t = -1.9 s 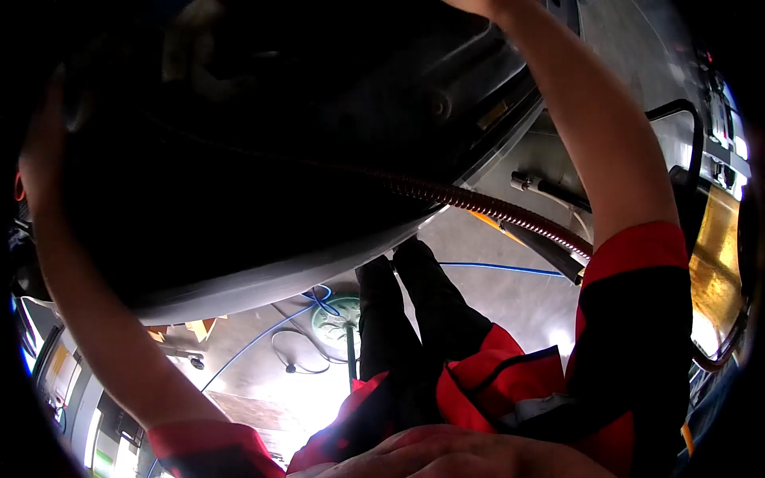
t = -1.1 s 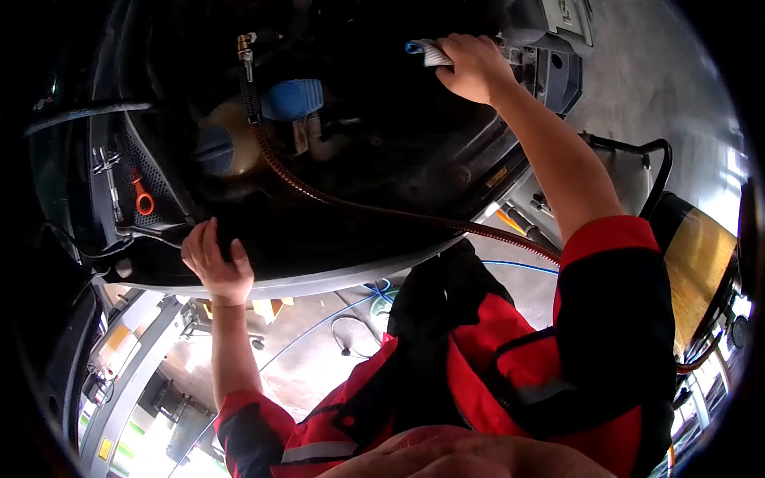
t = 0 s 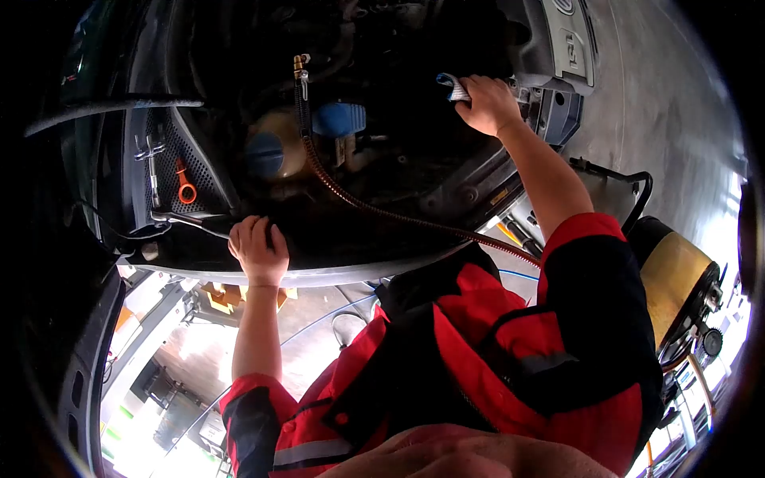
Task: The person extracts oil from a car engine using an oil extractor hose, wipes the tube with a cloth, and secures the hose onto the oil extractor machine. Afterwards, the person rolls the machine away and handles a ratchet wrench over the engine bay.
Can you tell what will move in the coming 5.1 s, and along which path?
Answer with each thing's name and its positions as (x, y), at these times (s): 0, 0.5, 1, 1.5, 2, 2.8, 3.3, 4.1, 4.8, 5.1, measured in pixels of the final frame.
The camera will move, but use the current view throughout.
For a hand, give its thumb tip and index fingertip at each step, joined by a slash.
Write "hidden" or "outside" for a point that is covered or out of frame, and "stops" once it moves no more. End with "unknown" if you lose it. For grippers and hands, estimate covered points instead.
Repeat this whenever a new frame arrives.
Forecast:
white and blue work glove used as a rag: (453, 87) (453, 87) (454, 87) (453, 87) (453, 86) (457, 74) (371, 39) (376, 54) (364, 50) (372, 53)
right hand: (457, 100)/(463, 80) (458, 102)/(465, 86) (461, 103)/(465, 85) (457, 101)/(463, 83) (456, 100)/(463, 83) (462, 85)/(467, 74) (365, 60)/(370, 38) (381, 59)/(389, 44) (376, 60)/(373, 35) (387, 59)/(379, 37)

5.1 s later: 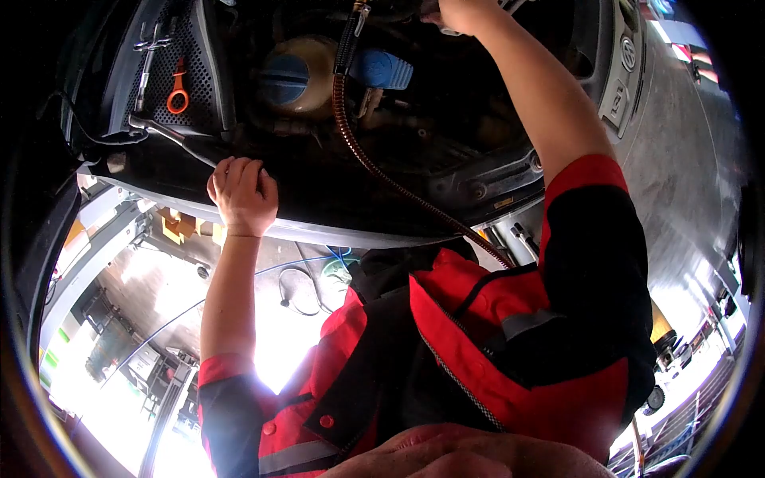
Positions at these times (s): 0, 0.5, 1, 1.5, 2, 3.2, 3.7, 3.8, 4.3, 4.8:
right hand: (451, 31)/(451, 8) (434, 9)/(443, 0) (455, 27)/(444, 8) (439, 6)/outside (452, 24)/(447, 10) (444, 22)/(450, 18) (438, 13)/(445, 0) (440, 15)/(448, 7) (445, 15)/(450, 13) (439, 9)/(455, 4)

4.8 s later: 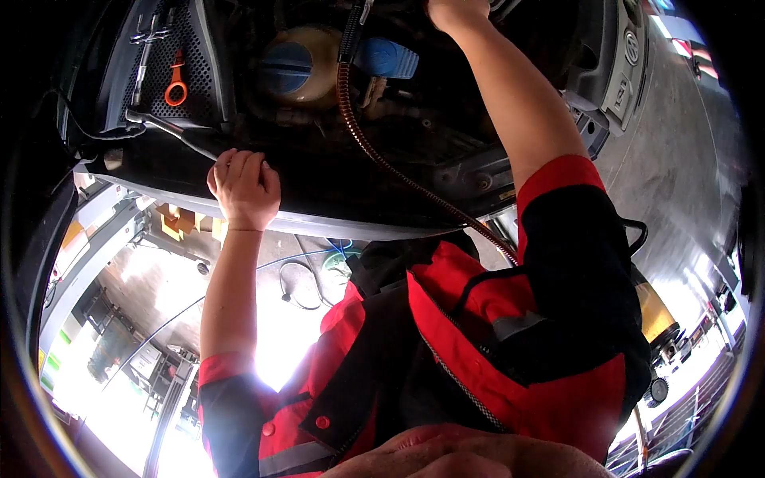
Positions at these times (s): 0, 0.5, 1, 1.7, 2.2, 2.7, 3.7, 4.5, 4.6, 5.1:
white and blue work glove used as a rag: (447, 14) (455, 7) (430, 7) (434, 18) (444, 11) (447, 12) (440, 9) (458, 8) (460, 8) (506, 29)
right hand: outside (463, 11)/(465, 2) (448, 1)/outside (446, 10)/(448, 6) (458, 20)/outside (461, 21)/outside (455, 20)/outside (476, 5)/outside (479, 4)/outside (498, 4)/outside

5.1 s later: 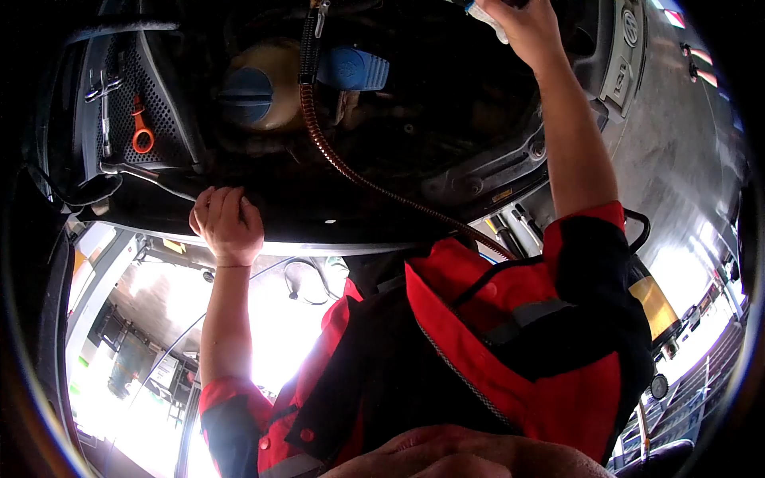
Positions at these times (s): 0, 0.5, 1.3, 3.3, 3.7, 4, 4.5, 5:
white and blue work glove used as a rag: (488, 19) (492, 39) (471, 39) hidden hidden hidden (527, 295) (525, 243)
black oil filter canister: (508, 4) (504, 11) (489, 11) hidden hidden hidden hidden hidden
right hand: outside (509, 7)/(505, 14) (529, 26)/outside unknown

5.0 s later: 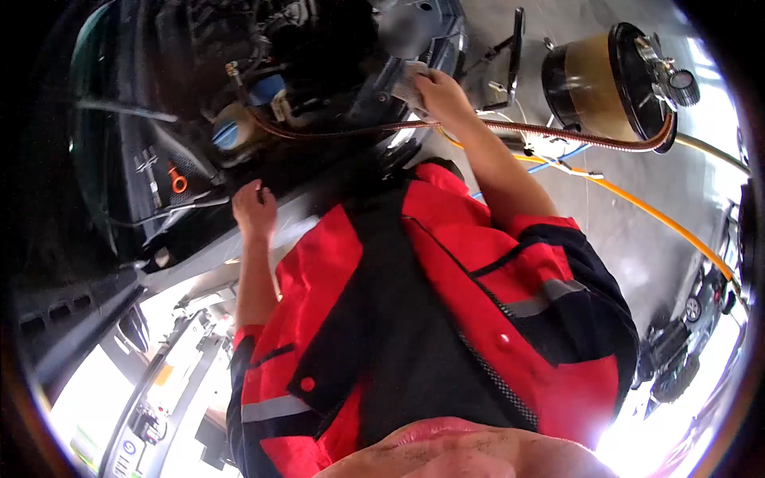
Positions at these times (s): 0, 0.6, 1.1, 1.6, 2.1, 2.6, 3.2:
white and blue work glove used as a rag: (410, 86) (399, 59) (502, 145) (539, 199) (533, 193) (601, 144) (540, 164)
left hand: (265, 190)/(258, 182) (264, 185)/(251, 174) (333, 177)/(334, 157) (407, 185)/(401, 179) (464, 181)/(454, 176) (451, 190)/(440, 182) (399, 190)/(388, 186)
right hand: (418, 76)/(411, 80) (402, 67)/(413, 62) (497, 153)/(491, 137) (536, 207)/(533, 196) (535, 199)/(529, 196) (601, 155)/(592, 147) (544, 162)/(546, 158)

